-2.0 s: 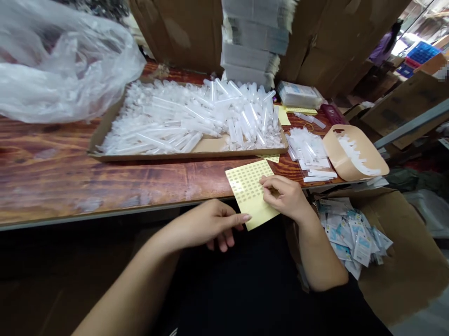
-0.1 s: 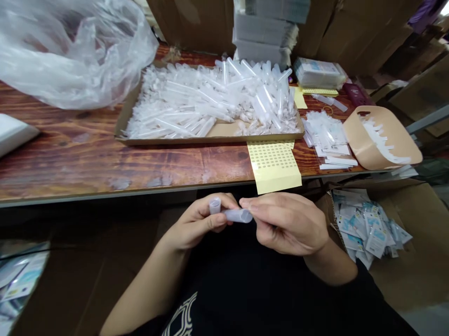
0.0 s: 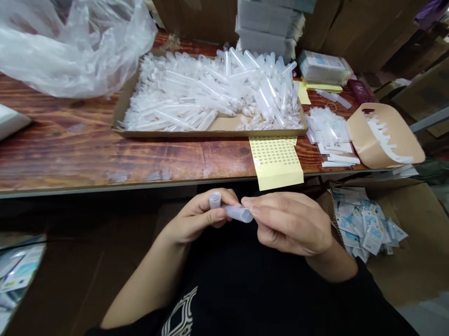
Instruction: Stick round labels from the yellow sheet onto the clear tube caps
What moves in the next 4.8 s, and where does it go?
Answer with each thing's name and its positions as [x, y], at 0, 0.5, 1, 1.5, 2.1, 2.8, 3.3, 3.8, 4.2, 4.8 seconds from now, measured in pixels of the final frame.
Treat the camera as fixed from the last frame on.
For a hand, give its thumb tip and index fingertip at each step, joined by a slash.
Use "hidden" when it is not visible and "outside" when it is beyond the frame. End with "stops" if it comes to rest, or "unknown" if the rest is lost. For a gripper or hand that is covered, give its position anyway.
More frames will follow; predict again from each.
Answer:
yellow label sheet: [276, 162] [276, 162] [276, 162] [276, 162] [276, 162] [281, 158] [294, 170] [248, 186] [236, 178] [226, 177]
clear capped plastic tube: [238, 214] [236, 212] [239, 210] [237, 205] [250, 200] [341, 135] hidden hidden hidden hidden
clear capped plastic tube: [215, 201] [217, 199] [221, 198] [222, 195] [230, 195] [242, 176] hidden hidden hidden hidden
left hand: [225, 212]/[238, 210] [226, 209]/[236, 210] [230, 209]/[237, 211] [230, 205]/[231, 211] [239, 202]/[243, 208] [264, 178]/[244, 187] unknown
right hand: [257, 225]/[248, 220] [254, 227]/[243, 219] [256, 223]/[244, 223] [248, 211]/[243, 205] [265, 203]/[259, 194] [335, 136]/[337, 136] [309, 180]/[291, 183] [272, 199]/[272, 206] [266, 196]/[267, 187] [260, 195]/[251, 194]

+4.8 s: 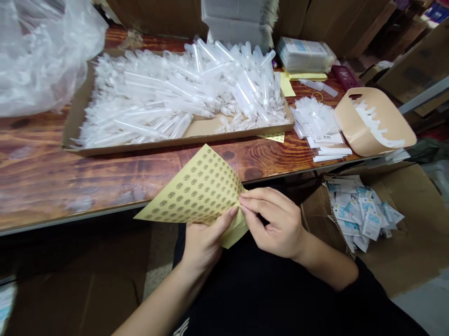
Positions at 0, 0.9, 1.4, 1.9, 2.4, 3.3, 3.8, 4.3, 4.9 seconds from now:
yellow label sheet: [202, 194] [189, 201] [185, 201] [199, 219] [203, 222] [199, 230] [236, 202] [228, 185] [205, 198]
left hand: [238, 205]/[230, 196] [232, 208]/[226, 198] [230, 207]/[223, 196] [219, 231]/[221, 203] [199, 270]/[215, 209] [211, 251]/[220, 208] [214, 210]/[218, 208] [231, 199]/[214, 178] [225, 209]/[213, 181]
right hand: [247, 207]/[236, 208] [241, 204]/[231, 210] [239, 203]/[230, 209] [231, 217]/[230, 203] [226, 226]/[237, 204] [229, 226]/[228, 206] [254, 214]/[243, 214] [234, 248]/[233, 238] [233, 210]/[227, 214]

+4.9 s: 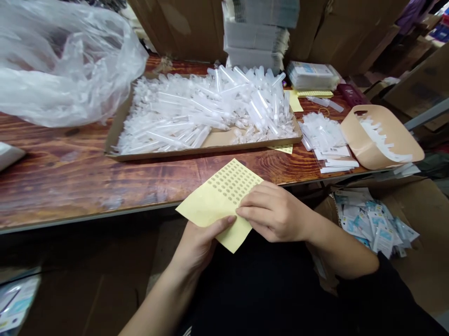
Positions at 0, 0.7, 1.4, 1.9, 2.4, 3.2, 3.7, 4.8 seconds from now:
yellow label sheet: [223, 201] [218, 204] [223, 200] [223, 199] [222, 197] [224, 197] [226, 191] [256, 182]
left hand: [238, 213]/[226, 187] [237, 214]/[228, 188] [240, 213]/[231, 189] [240, 211]/[231, 197] [240, 211]/[229, 203] [240, 210]/[228, 209] [242, 209]/[232, 208] [225, 318]/[236, 289]
right hand: [245, 214]/[239, 218] [250, 214]/[242, 221] [244, 217]/[248, 221] [245, 211]/[248, 218] [243, 212]/[245, 216] [244, 204]/[241, 211] [255, 189]/[250, 194] [254, 329]/outside

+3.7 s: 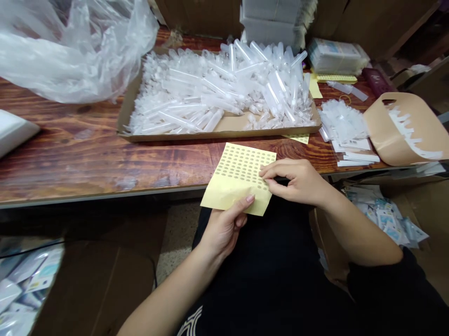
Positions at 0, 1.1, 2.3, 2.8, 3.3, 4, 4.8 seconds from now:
yellow label sheet: [239, 178] [270, 170] stops
clear capped plastic tube: hidden [252, 294] [248, 310] [243, 286] [245, 297] [255, 292] [262, 264]
left hand: [257, 197]/[245, 196] [251, 306]/[261, 277] [243, 302]/[259, 271] [244, 286]/[251, 251] [245, 294]/[254, 255] [260, 310]/[271, 263] [269, 298]/[278, 230]

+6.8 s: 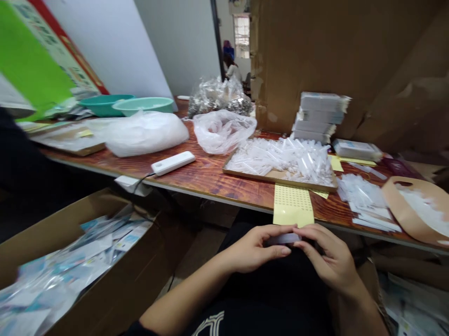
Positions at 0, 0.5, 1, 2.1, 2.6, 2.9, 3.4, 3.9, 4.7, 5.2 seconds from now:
clear capped plastic tube: [285, 239] [380, 201] [378, 201] hidden hidden hidden hidden hidden hidden hidden
left hand: [292, 254]/[299, 229] [300, 247]/[294, 248] [286, 210]/[290, 210] [284, 224]/[290, 220] [289, 221]/[294, 221] [286, 224]/[293, 224] [285, 222]/[287, 224] [277, 211]/[279, 213] [273, 206]/[274, 208] [274, 206]/[273, 207]
right hand: [299, 241]/[294, 235] [375, 198]/[377, 197] [374, 198]/[375, 194] [302, 218]/[298, 223] [293, 221]/[292, 226] [292, 223]/[292, 236] [289, 223]/[291, 237] [298, 216]/[294, 233] [294, 213]/[292, 237] [315, 178]/[315, 172]

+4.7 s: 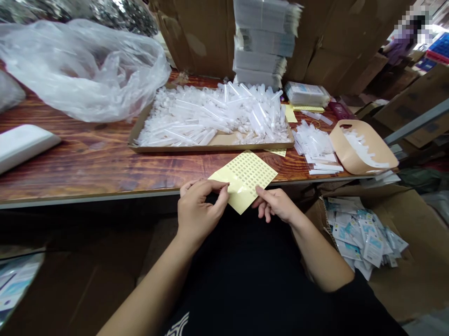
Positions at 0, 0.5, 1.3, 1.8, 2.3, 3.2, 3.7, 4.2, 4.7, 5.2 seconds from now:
clear capped plastic tube: hidden [275, 124] [282, 154] [252, 186] [251, 187] [250, 193] [242, 192] stops
left hand: [225, 187]/[228, 189] [226, 188]/[226, 189] [229, 182]/[229, 182] [231, 188]/[238, 183] [232, 195]/[245, 187] [235, 201]/[247, 195] [231, 202]/[242, 199] [230, 198]/[242, 197] [225, 195]/[235, 193] [228, 201]/[242, 198]
right hand: [254, 188]/[256, 211] [271, 138]/[271, 131] [281, 155]/[279, 147] [246, 195]/[250, 188] [246, 196]/[246, 187] [244, 204]/[247, 194] [243, 199]/[242, 194] [243, 198]/[239, 193] [241, 200]/[241, 195] [241, 201]/[240, 195]

